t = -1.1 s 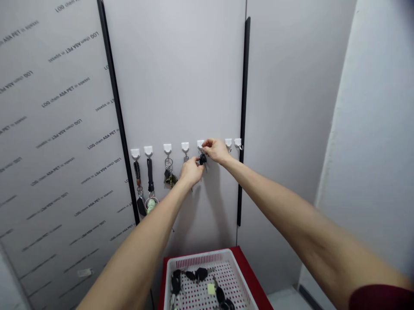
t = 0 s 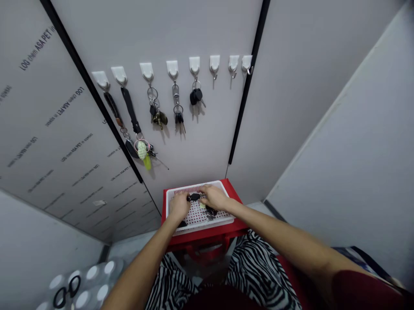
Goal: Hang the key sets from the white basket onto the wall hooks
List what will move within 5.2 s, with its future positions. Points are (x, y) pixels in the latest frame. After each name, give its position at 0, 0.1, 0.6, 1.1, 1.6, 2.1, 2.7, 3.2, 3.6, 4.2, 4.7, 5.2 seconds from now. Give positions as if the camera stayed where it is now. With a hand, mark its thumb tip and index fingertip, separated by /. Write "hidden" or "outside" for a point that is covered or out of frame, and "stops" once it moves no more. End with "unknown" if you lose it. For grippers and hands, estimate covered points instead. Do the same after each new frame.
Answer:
black-headed keys on ring: (194, 197) (194, 198) (199, 176) (220, 89) (213, 94) stops
black-headed keys on ring: (211, 211) (211, 211) (211, 211) (211, 211) (211, 211) (211, 211) (209, 207) (230, 97) (231, 90) (229, 94) stops
black-headed keys on ring: (175, 203) (175, 203) (175, 203) (175, 203) (175, 203) (175, 203) (175, 203) (175, 203) (175, 203) (170, 206) (176, 206) (175, 193)
left hand: (187, 202)/(190, 196) (187, 202)/(191, 199) (194, 175)/(195, 173) (210, 102)/(213, 90) (207, 117)/(208, 105) (200, 217)/(205, 210) (204, 207)/(205, 207) (228, 108)/(229, 98) (224, 109)/(222, 101) (163, 195)/(165, 191) (167, 202)/(170, 198) (168, 210)/(171, 197)
right hand: (201, 202)/(197, 195) (197, 203)/(193, 196) (200, 175)/(199, 176) (219, 77)/(223, 80) (221, 78)/(219, 80) (215, 216)/(206, 211) (208, 208)/(207, 207) (234, 81)/(234, 87) (238, 74)/(237, 78) (174, 204)/(166, 202) (177, 201)/(176, 203) (179, 189)/(177, 190)

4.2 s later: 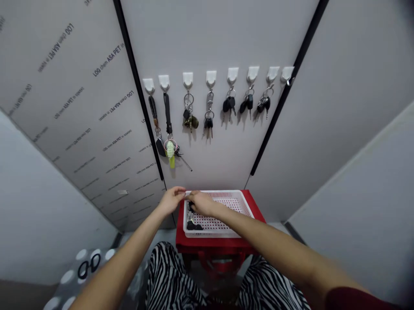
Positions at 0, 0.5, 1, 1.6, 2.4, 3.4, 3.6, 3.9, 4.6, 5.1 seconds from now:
black car fob with brown strap: (157, 127) (157, 127) (157, 127) (157, 127) (157, 127) (157, 127) (157, 127) (154, 121) (146, 48) (112, 31)
keys with green charms and black strap: (170, 146) (170, 146) (170, 146) (170, 146) (170, 146) (170, 146) (170, 146) (170, 146) (146, 104) (140, 90)
olive and brass key bunch: (190, 117) (190, 117) (190, 117) (190, 117) (190, 117) (190, 117) (190, 117) (188, 115) (179, 86) (207, 162)
black-headed keys on ring: (191, 206) (196, 207) (197, 194) (276, 119) (283, 97) (280, 98) stops
left hand: (185, 194)/(187, 190) (187, 202)/(190, 199) (188, 210)/(190, 197) (267, 145)/(276, 128) (275, 124)/(282, 107) (193, 78)/(155, 25) (188, 81)/(150, 30) (168, 121)/(146, 110) (154, 56)/(148, 56) (128, 27)/(140, 51)
right hand: (193, 205)/(186, 202) (196, 203)/(194, 204) (201, 191)/(198, 192) (281, 111)/(276, 114) (300, 84)/(291, 84) (200, 71)/(222, 24) (195, 77)/(215, 34) (185, 119)/(190, 104) (184, 62)/(185, 74) (210, 153)/(210, 158)

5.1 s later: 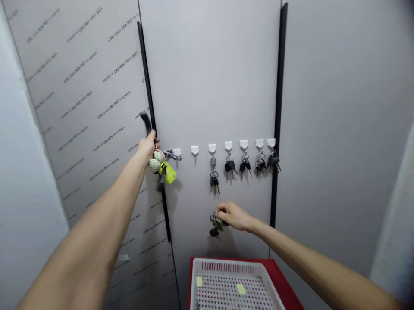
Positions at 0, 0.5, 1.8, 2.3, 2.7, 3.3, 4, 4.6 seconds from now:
black car fob with brown strap: (149, 133) (237, 262) hidden hidden hidden hidden hidden (212, 278)
keys with green charms and black strap: (162, 167) (219, 302) hidden hidden hidden hidden hidden (222, 301)
olive and brass key bunch: (217, 224) (240, 297) hidden hidden hidden hidden hidden hidden
black keys with silver clip: (214, 174) (214, 174) (224, 199) hidden hidden hidden hidden hidden
black-headed keys on ring: (230, 165) (230, 165) (237, 193) hidden hidden hidden hidden hidden
black-headed keys on ring: (245, 164) (245, 164) (245, 164) (245, 164) (246, 155) (246, 141) (253, 152) (253, 205)
black-headed keys on ring: (260, 164) (260, 164) (260, 164) (260, 164) (262, 161) (268, 137) (274, 165) (283, 207)
black-headed keys on ring: (273, 161) (273, 161) (273, 161) (273, 161) (273, 161) (273, 161) (273, 160) (264, 195)
left hand: (159, 134)/(165, 143) (230, 263)/(233, 264) (240, 201)/(238, 200) (249, 193)/(243, 188) unknown
right hand: (219, 217)/(219, 222) (248, 278)/(247, 284) (244, 204)/(240, 205) (272, 183)/(265, 176) (268, 164)/(269, 158) (282, 132)/(275, 133) (279, 163)/(279, 161) (276, 200)/(270, 201)

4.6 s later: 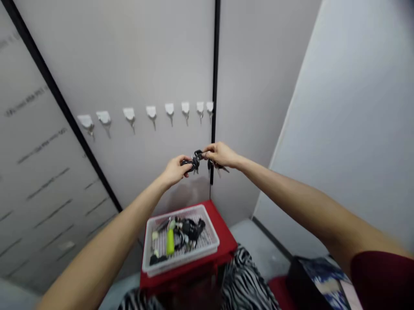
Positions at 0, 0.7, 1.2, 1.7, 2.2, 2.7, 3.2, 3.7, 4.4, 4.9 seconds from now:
black car fob with brown strap: (162, 227) (162, 227) (162, 227) (162, 227) (164, 227) (164, 205) (144, 192) (130, 199) (80, 169) (89, 174)
left hand: (192, 168)/(193, 165) (160, 234)/(160, 226) (124, 120)/(144, 152) (137, 150)/(151, 173) (159, 236)/(162, 229) (154, 207)/(158, 204) (129, 197)/(132, 195) (126, 183)/(130, 178) (81, 149)/(87, 155) (101, 178)/(103, 171)
right hand: (205, 157)/(201, 159) (185, 180)/(183, 194) (174, 122)/(169, 149) (166, 147)/(164, 170) (171, 228)/(167, 225) (170, 211)/(169, 206) (156, 195)/(157, 199) (118, 172)/(123, 172) (74, 143)/(82, 143) (104, 167)/(109, 164)

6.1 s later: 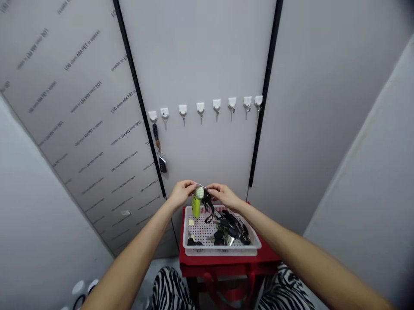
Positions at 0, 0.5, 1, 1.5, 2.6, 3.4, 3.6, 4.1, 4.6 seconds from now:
keys with green charms and black strap: (201, 200) (195, 184) (172, 139) (168, 132) (169, 142) stops
black keys with silver clip: hidden hidden hidden hidden (223, 221) (220, 209) (219, 199) (205, 186) (192, 144)
left hand: (198, 186)/(200, 188) (194, 165)/(195, 168) (164, 129)/(164, 131) (158, 120)/(159, 122) (217, 225)/(218, 220) (213, 206)/(213, 210) (208, 193)/(214, 205) (208, 179)/(209, 180) (189, 142)/(192, 137)
right hand: (208, 191)/(204, 191) (196, 169)/(194, 170) (169, 119)/(169, 122) (166, 114)/(166, 116) (230, 223)/(224, 220) (226, 210)/(226, 214) (222, 197)/(222, 201) (205, 176)/(203, 176) (188, 128)/(188, 132)

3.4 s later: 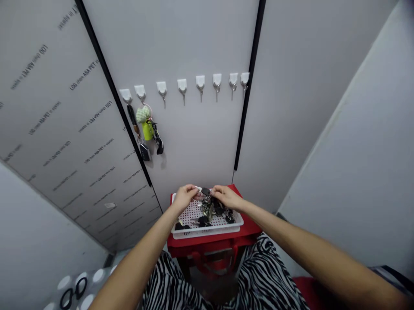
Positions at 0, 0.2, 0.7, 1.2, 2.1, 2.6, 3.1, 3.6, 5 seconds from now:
olive and brass key bunch: (208, 208) (208, 208) (208, 208) (208, 208) (208, 208) (206, 211) (209, 189) (199, 172) (189, 116)
black keys with silver clip: (207, 193) (205, 183) (192, 172) (176, 129) (168, 121) stops
left hand: (199, 191)/(199, 195) (193, 179)/(200, 190) (192, 164)/(193, 165) (169, 124)/(172, 119) (190, 203)/(190, 194) (202, 223)/(202, 222) (195, 201)/(195, 195) (196, 164)/(197, 169) (186, 120)/(189, 114)
right hand: (211, 193)/(211, 198) (207, 182)/(208, 186) (189, 161)/(187, 161) (168, 109)/(167, 113) (205, 193)/(202, 192) (211, 217)/(206, 215) (207, 184)/(209, 184) (208, 161)/(207, 160) (190, 103)/(189, 102)

